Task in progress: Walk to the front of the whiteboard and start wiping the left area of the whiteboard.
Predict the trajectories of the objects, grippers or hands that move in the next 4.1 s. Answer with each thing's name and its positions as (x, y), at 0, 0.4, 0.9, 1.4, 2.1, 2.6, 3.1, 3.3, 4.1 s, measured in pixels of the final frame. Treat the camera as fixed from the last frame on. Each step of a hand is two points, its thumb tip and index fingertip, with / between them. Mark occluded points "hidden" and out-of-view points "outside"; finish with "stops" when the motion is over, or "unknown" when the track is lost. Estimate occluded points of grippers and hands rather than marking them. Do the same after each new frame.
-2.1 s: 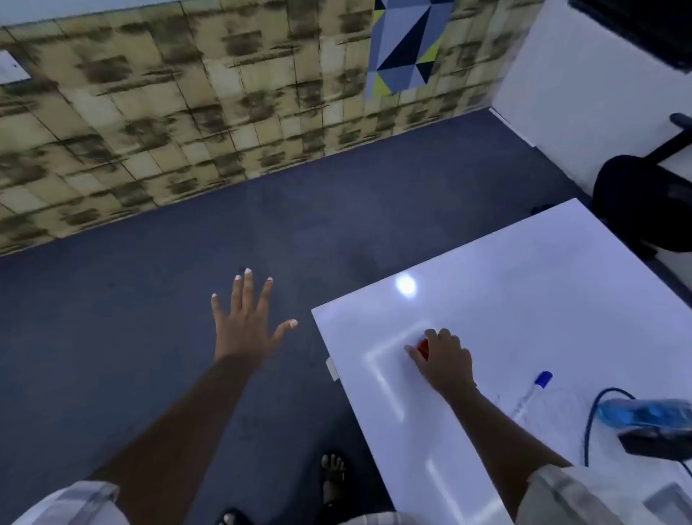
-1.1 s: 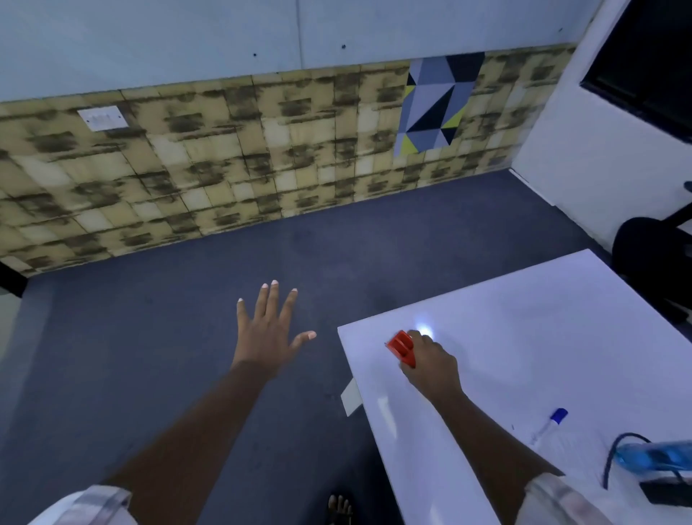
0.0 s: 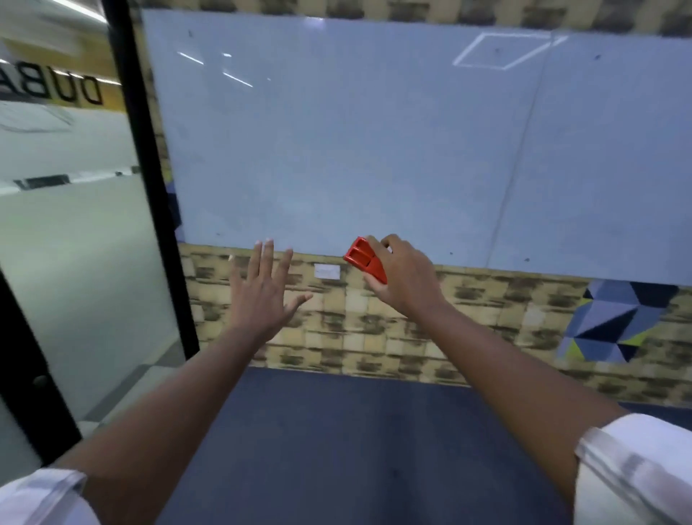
red whiteboard eraser: (367, 260) (268, 172) (237, 107) (192, 99) (177, 88) (176, 64) (163, 51) (160, 50) (151, 43)
left hand: (303, 284)/(279, 245) (193, 192)/(160, 148) (182, 136)/(149, 102) (134, 120)/(118, 97) (134, 113)/(125, 96) (146, 94)/(138, 78) (150, 71)/(145, 56) stops
right hand: (360, 272)/(369, 235) (271, 188)/(273, 162) (243, 119)/(238, 98) (198, 111)/(189, 90) (181, 97)/(180, 87) (180, 73)/(178, 63) (167, 60)/(164, 48) (164, 58)/(161, 47) (153, 53)/(151, 37)

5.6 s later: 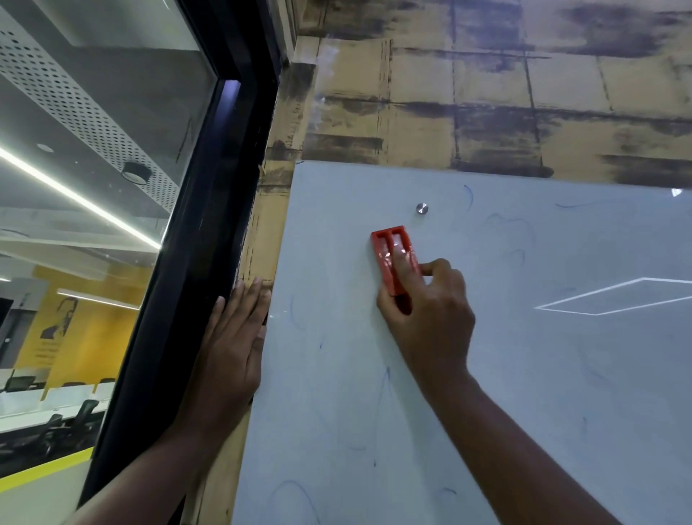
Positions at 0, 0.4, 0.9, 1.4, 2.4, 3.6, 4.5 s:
red whiteboard eraser: (397, 263) (323, 344) (391, 323) (316, 363) (448, 341) outside outside
left hand: (258, 328)/(264, 289) (255, 349)/(259, 307) (253, 360)/(258, 319) (252, 377)/(255, 333) (242, 425)/(247, 377) (224, 504)/(231, 446) outside/(216, 518)
right hand: (382, 290)/(393, 255) (338, 356)/(336, 318) (388, 343)/(398, 304) (324, 371)/(320, 331) (445, 361)/(475, 317) outside outside

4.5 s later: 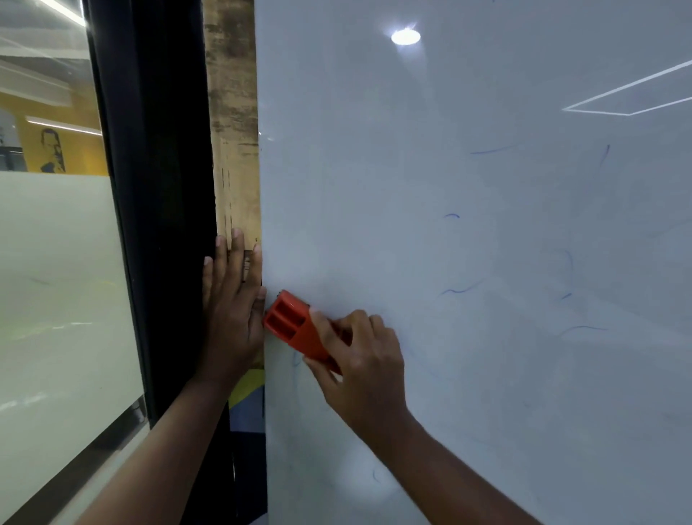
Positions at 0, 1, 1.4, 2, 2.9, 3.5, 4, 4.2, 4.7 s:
red whiteboard eraser: (305, 330) (315, 406) (414, 341) (313, 467) (319, 493) (306, 524) (338, 520) (341, 495) outside
left hand: (257, 284)/(249, 242) (260, 348)/(251, 307) (259, 373)/(253, 334) (262, 406)/(253, 365) (261, 441)/(255, 394) (264, 482)/(256, 416) (258, 506)/(254, 442) (256, 513)/(254, 453) (287, 524)/(290, 471)
right hand: (307, 354)/(319, 307) (324, 432)/(329, 385) (402, 363)/(442, 328) (328, 486)/(318, 446) (345, 505)/(333, 466) outside/(309, 511) outside/(339, 497) (353, 512)/(349, 474) outside/(350, 502)

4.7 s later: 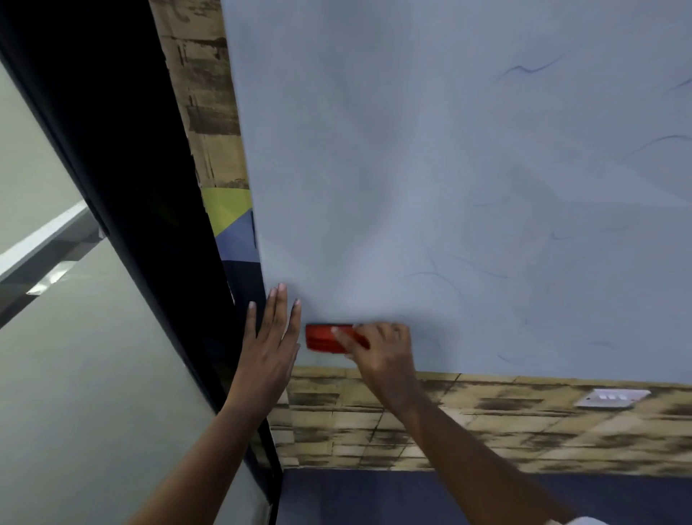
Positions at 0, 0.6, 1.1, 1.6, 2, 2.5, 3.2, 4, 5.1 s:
red whiteboard eraser: (336, 339) (417, 357) (445, 336) (389, 370) (475, 342) (449, 326) (376, 331) (370, 303) (414, 227)
left hand: (290, 338)/(290, 297) (327, 333)/(335, 284) (326, 340)/(337, 284) (329, 340)/(336, 284) (332, 341)/(336, 285) (330, 342)/(336, 287) (325, 287)/(323, 251) (339, 206)/(334, 154) (334, 113)/(317, 40)
right hand: (356, 345)/(350, 321) (394, 365)/(422, 371) (431, 343)/(451, 350) (378, 370)/(396, 367) (457, 343)/(487, 344) (436, 345)/(475, 320) (376, 344)/(395, 303) (367, 320)/(383, 276) (408, 254)/(436, 195)

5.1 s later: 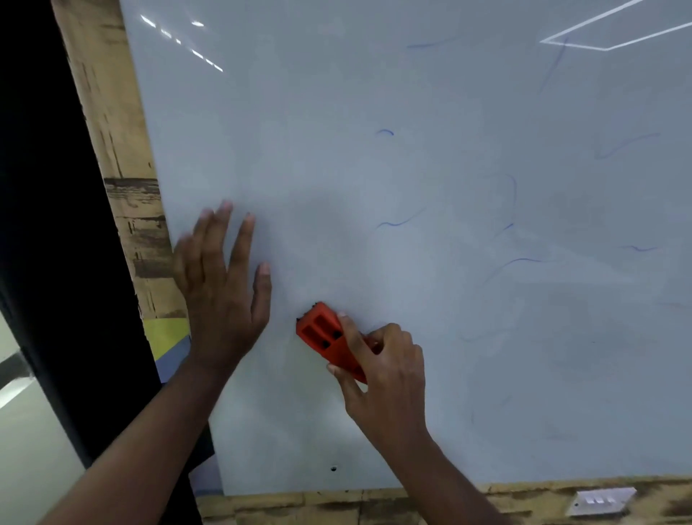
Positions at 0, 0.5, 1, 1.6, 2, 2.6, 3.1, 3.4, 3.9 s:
red whiteboard eraser: (335, 342) (468, 222) (329, 279) (488, 111) (336, 184) (536, 33) outside outside outside
left hand: (254, 258)/(234, 214) (261, 226)/(238, 175) (263, 229)/(240, 176) (259, 229)/(239, 179) (254, 111)/(217, 24) (259, 99)/(227, 10) outside outside outside
right hand: (334, 366)/(349, 314) (448, 234)/(516, 185) (318, 294)/(338, 243) (469, 118)/(538, 58) (327, 195)/(346, 136) (512, 42)/outside outside outside outside

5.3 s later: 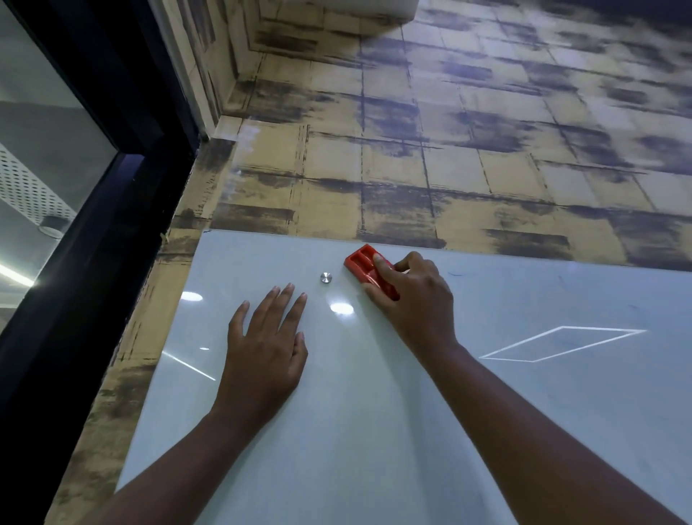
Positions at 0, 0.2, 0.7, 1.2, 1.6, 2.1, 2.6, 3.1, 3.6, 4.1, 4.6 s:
red whiteboard eraser: (373, 272) (463, 272) (466, 289) (418, 348) (524, 340) (476, 427) (529, 425) outside outside outside outside
left hand: (298, 335)/(298, 297) (324, 340)/(327, 303) (350, 347)/(330, 306) (338, 359)/(333, 317) (344, 405)/(343, 356) (372, 441)/(356, 387) (381, 493)/(367, 432) outside/(364, 476) outside/(361, 518) outside outside
right hand: (376, 283)/(389, 257) (465, 279)/(482, 261) (463, 296)/(479, 270) (433, 359)/(425, 323) (511, 355)/(537, 326) (485, 453)/(488, 400) (522, 455)/(538, 410) outside/(528, 508) outside outside outside

